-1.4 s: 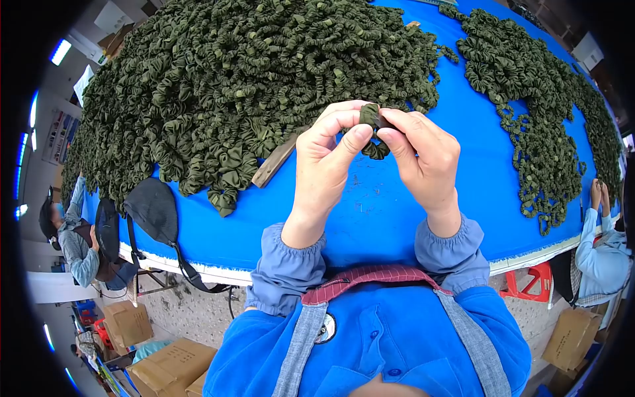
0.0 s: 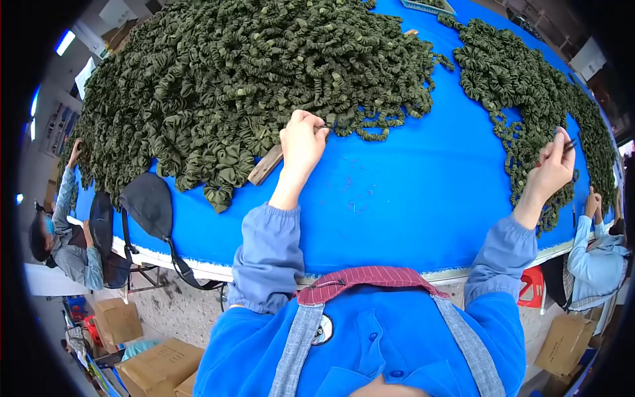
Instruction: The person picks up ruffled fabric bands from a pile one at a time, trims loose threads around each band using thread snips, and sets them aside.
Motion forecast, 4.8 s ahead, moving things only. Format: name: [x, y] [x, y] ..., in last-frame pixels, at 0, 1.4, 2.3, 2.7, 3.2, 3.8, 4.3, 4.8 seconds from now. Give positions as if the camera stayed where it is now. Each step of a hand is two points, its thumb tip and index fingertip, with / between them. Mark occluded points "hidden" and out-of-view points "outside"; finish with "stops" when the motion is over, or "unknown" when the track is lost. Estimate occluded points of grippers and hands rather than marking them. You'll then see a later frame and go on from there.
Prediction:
thread snips with dark blades: [569, 146] [387, 117] [394, 112] [419, 115] [427, 122] [394, 126] [393, 129] [405, 115]
olive green ruffled fabric band: [319, 127] [360, 125] [369, 135] [371, 126] [371, 125] [354, 123] [362, 126] [365, 135]
left hand: [324, 132]/[321, 122] [361, 130]/[360, 117] [368, 135]/[369, 121] [372, 138]/[373, 126] [365, 138]/[371, 125] [355, 135]/[358, 118] [361, 139]/[367, 124] [363, 136]/[370, 126]
right hand: [560, 136]/[558, 129] [377, 132]/[383, 103] [387, 122]/[385, 106] [393, 124]/[392, 110] [400, 129]/[402, 132] [381, 139]/[385, 112] [384, 139]/[388, 117] [392, 122]/[392, 100]

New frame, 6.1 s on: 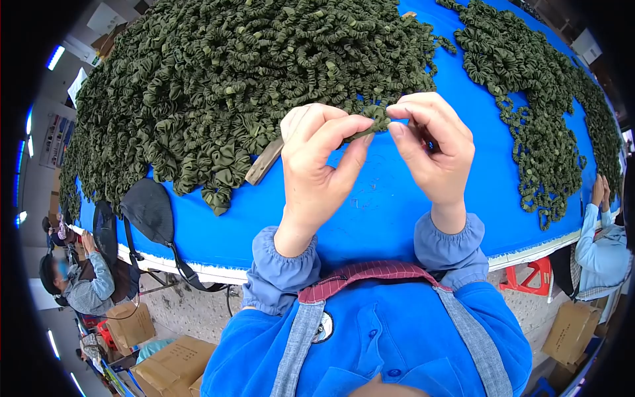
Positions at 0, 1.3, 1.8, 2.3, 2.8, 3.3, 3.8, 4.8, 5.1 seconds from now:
thread snips with dark blades: [423, 134] [419, 126] [424, 125] [434, 126] [438, 123] [421, 132] [417, 137] [441, 131] [443, 131]
olive green ruffled fabric band: [367, 123] [363, 113] [379, 120] [376, 128] [377, 127] [375, 115] [369, 130] [381, 128] [381, 127]
left hand: [365, 143]/[369, 129] [357, 136]/[368, 127] [369, 142]/[382, 134] [378, 147]/[384, 134] [380, 148]/[380, 127] [376, 139]/[376, 119] [361, 134]/[356, 110] [362, 146]/[348, 135] [361, 146]/[347, 138]
right hand: [393, 134]/[394, 114] [391, 130]/[390, 126] [397, 133]/[396, 131] [404, 135]/[404, 131] [402, 133]/[403, 128] [379, 134]/[390, 109] [378, 135]/[384, 114] [397, 125]/[407, 114] [399, 125]/[409, 113]

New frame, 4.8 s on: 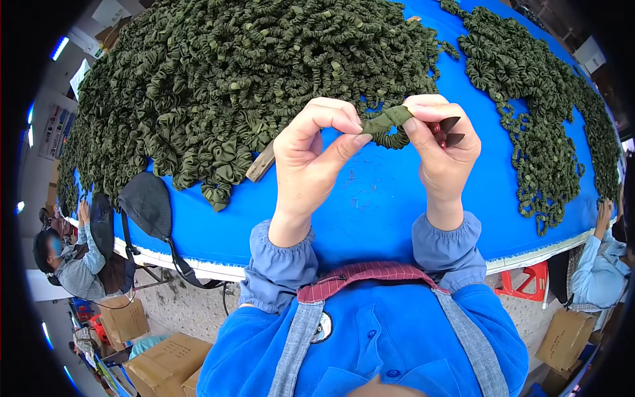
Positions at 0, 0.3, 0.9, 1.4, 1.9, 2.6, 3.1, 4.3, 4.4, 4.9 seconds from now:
thread snips with dark blades: [446, 132] [448, 132] [436, 115] [557, 234] [454, 338] [478, 329] [502, 318] [406, 116] [421, 105] [424, 111]
olive green ruffled fabric band: [387, 127] [387, 127] [382, 132] [440, 295] [448, 331] hidden hidden hidden hidden hidden
olive green ruffled fabric band: hidden hidden hidden hidden hidden hidden hidden [376, 118] [386, 104] [386, 108]
left hand: [368, 145]/[356, 132] [367, 144]/[354, 136] [361, 130]/[350, 112] [308, 110]/[314, 90] [381, 148]/[385, 136] [295, 97]/[296, 77] [267, 130]/[265, 118] [380, 140]/[381, 133] [377, 129]/[380, 121] [371, 125]/[378, 112]
right hand: [403, 125]/[413, 114] [404, 125]/[415, 114] [400, 119]/[404, 107] [555, 224]/[558, 217] [464, 322]/[463, 321] [486, 245]/[486, 245] [506, 299]/[508, 294] [383, 122]/[376, 93] [389, 115]/[389, 86] [390, 111]/[394, 89]

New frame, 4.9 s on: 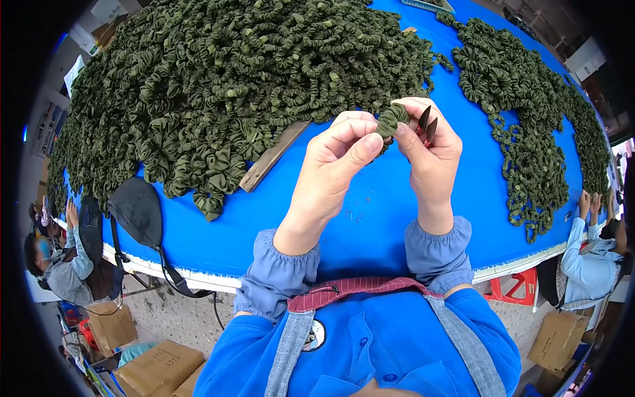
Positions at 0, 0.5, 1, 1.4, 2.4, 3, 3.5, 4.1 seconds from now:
thread snips with dark blades: [426, 129] [406, 134] [398, 135] [384, 136] [378, 135] [419, 120] [416, 129] [414, 125]
olive green ruffled fabric band: [389, 125] [369, 131] [351, 117] [349, 115] [347, 118] [365, 133] [377, 136] [384, 151]
left hand: [374, 142]/[381, 128] [371, 143]/[369, 128] [358, 139]/[359, 126] [353, 141]/[363, 130] [353, 140]/[363, 137] [368, 156]/[362, 136] [368, 143]/[364, 125] [376, 144]/[388, 133]
right hand: [393, 127]/[397, 106] [375, 137]/[378, 115] [387, 149]/[393, 119] [379, 151]/[383, 127] [380, 150]/[381, 128] [401, 130]/[404, 107] [397, 138]/[398, 116] [394, 123]/[390, 123]

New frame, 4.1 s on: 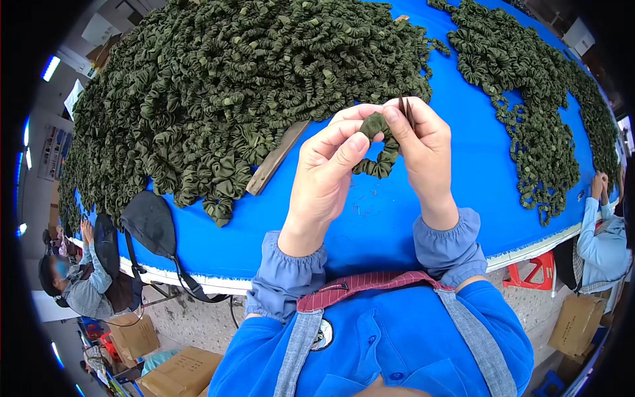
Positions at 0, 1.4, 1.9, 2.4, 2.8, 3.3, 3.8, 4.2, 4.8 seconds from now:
thread snips with dark blades: [407, 114] hidden [402, 107] [376, 117] [379, 119] [433, 105] [504, 117] [544, 129] [410, 102]
olive green ruffled fabric band: [377, 144] [369, 131] [365, 128] [362, 126] [365, 127] [394, 112] hidden hidden hidden
olive green ruffled fabric band: hidden hidden hidden hidden hidden hidden [310, 32] [325, 48] [365, 126]
left hand: [366, 138]/[378, 125] [367, 137]/[370, 121] [359, 134]/[365, 116] [357, 132]/[362, 110] [359, 136]/[365, 113] [360, 124]/[362, 106] [312, 39]/[300, 26] [318, 51]/[319, 43] [355, 138]/[355, 118]

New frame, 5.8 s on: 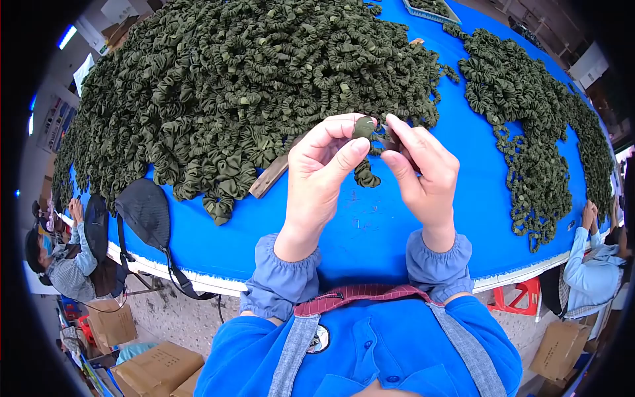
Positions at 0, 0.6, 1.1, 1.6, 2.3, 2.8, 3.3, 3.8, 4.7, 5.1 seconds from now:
thread snips with dark blades: [394, 139] [410, 138] [412, 162] [472, 156] [395, 145] [391, 145] [388, 142] [389, 144] [384, 146] [382, 146]
left hand: [365, 148]/[362, 131] [371, 153]/[368, 138] [382, 163]/[380, 147] [363, 152]/[362, 136] [374, 159]/[371, 145] unknown
right hand: [382, 154]/[388, 123] [397, 150]/[403, 126] [394, 158]/[395, 138] [423, 152]/[433, 130] [388, 158]/[392, 135] [388, 155]/[391, 134] [386, 154]/[389, 134] [385, 154]/[390, 133] [381, 155]/[385, 134] [381, 154]/[385, 134]

